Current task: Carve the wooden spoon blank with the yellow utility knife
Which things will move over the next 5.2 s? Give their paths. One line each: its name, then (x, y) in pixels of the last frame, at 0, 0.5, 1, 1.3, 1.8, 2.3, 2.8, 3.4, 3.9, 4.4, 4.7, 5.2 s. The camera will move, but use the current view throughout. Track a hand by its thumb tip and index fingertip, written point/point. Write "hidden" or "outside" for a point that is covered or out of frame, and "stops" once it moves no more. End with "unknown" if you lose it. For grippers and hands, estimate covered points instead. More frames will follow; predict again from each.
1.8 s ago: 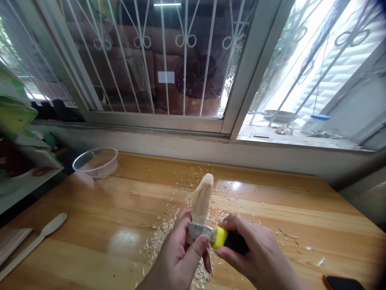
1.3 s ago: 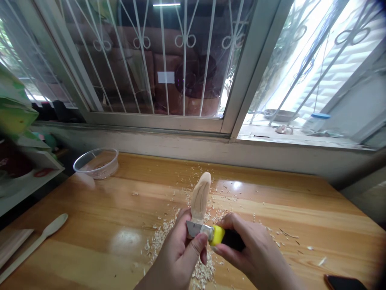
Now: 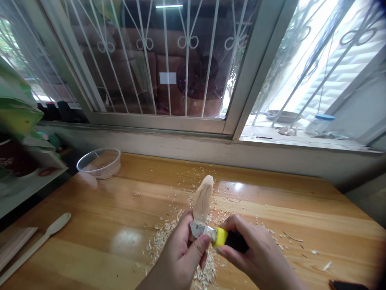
left hand: (212, 230)/(210, 232) (211, 231)/(210, 231) (211, 230)/(210, 230) (208, 226)/(207, 230) (208, 227)/(209, 223) (209, 227)/(210, 223) (211, 229)/(212, 226) (208, 228)/(207, 211) (207, 229)/(208, 212) (207, 225)/(207, 211) (205, 228)/(205, 212) (204, 223)/(203, 208)
right hand: (218, 248)/(225, 239) (218, 249)/(225, 239) (216, 247)/(225, 240) (215, 244)/(224, 234) (216, 246)/(224, 236) (215, 247)/(224, 238) (216, 246)/(223, 239) (215, 247)/(223, 238) (215, 247)/(222, 238) (212, 242)/(221, 233) (213, 246)/(222, 241) (211, 243)/(220, 235)

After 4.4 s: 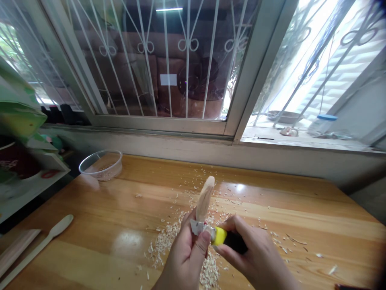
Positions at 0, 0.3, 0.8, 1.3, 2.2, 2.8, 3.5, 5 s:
left hand: (209, 228)/(209, 213) (207, 231)/(207, 214) (206, 226)/(205, 210) (206, 230)/(203, 210) (207, 224)/(211, 222) (209, 224)/(212, 231) (213, 228)/(211, 234) (216, 229)/(211, 224)
right hand: (215, 245)/(223, 236) (215, 249)/(224, 244) (213, 246)/(223, 237) (214, 247)/(223, 241) (213, 243)/(222, 238) (212, 240)/(221, 237) (214, 243)/(225, 243) (216, 244)/(227, 240)

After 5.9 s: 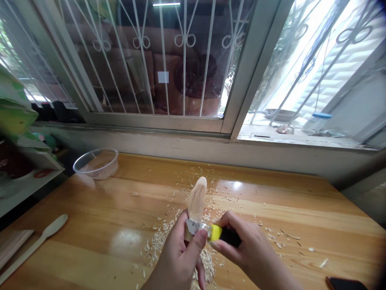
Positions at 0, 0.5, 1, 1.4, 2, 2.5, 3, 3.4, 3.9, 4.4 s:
wooden spoon blank: (196, 208) (195, 207) (197, 208) (200, 213) (196, 232) (194, 218) (197, 229) stops
yellow and black utility knife: (216, 233) (214, 233) (215, 233) (247, 214) (215, 234) (230, 226) (223, 237) stops
left hand: (209, 224)/(206, 222) (209, 225)/(205, 219) (211, 228)/(207, 220) (199, 218)/(203, 230) (195, 210)/(180, 191) (200, 214)/(204, 216) (212, 234)/(209, 227) (213, 234)/(207, 233) (215, 237)/(209, 228) (213, 236)/(207, 232)
right hand: (211, 242)/(221, 237) (208, 242)/(219, 237) (208, 242)/(218, 238) (244, 206)/(232, 213) (202, 249)/(203, 237) (220, 236)/(219, 234) (215, 251)/(220, 238) (217, 254)/(221, 238) (216, 250)/(219, 240) (220, 252)/(221, 240)

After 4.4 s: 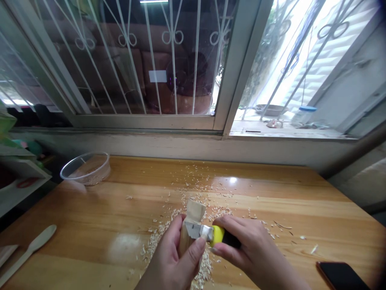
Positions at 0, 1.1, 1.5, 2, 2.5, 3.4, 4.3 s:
left hand: (206, 235)/(201, 230) (208, 230)/(200, 228) (209, 232)/(203, 229) (208, 229)/(200, 232) (210, 230)/(199, 234) (203, 233)/(201, 224) (200, 230)/(197, 222)
right hand: (213, 250)/(216, 237) (209, 242)/(214, 234) (211, 242)/(215, 236) (210, 242)/(215, 233) (210, 243)/(214, 232) (209, 248)/(219, 240) (208, 245)/(218, 239)

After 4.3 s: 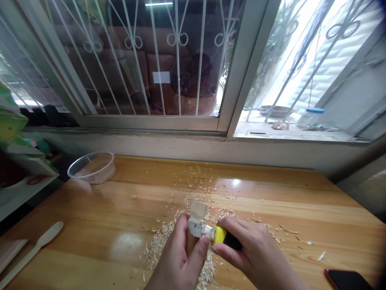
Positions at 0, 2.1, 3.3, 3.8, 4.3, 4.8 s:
yellow and black utility knife: (220, 235) (218, 234) (215, 231) (217, 232) (234, 217) (230, 220)
left hand: (204, 232)/(201, 224) (203, 231)/(199, 228) (204, 224)/(198, 227) (203, 226)/(197, 227) (192, 213)/(199, 228) (194, 219)/(180, 200)
right hand: (213, 247)/(222, 241) (210, 243)/(219, 242) (208, 237)/(216, 240) (208, 238)/(215, 234) (231, 202)/(222, 222) (213, 217)/(211, 215)

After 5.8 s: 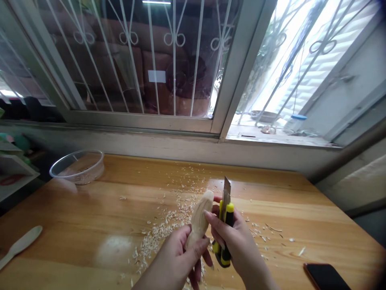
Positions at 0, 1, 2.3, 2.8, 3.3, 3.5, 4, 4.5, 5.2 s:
wooden spoon blank: (200, 222) (184, 211) (181, 210) (182, 210) (181, 210) (181, 211) (181, 210) (184, 209) (188, 211)
yellow and black utility knife: (226, 216) (212, 242) (210, 241) (210, 238) (208, 236) (209, 239) (208, 236) (209, 235) (212, 239)
left hand: (212, 236)/(207, 246) (198, 239)/(195, 236) (193, 235)/(191, 231) (193, 234)/(189, 226) (189, 230)/(187, 232) (192, 235)/(189, 226) (190, 230)/(191, 233) (191, 230)/(191, 234) (198, 233)/(199, 224)
right hand: (207, 210)/(208, 200) (201, 255)/(215, 253) (202, 258)/(214, 248) (202, 255)/(213, 247) (198, 250)/(212, 243) (201, 256)/(212, 248) (197, 251)/(212, 241) (199, 249)/(214, 243) (203, 252)/(217, 250)

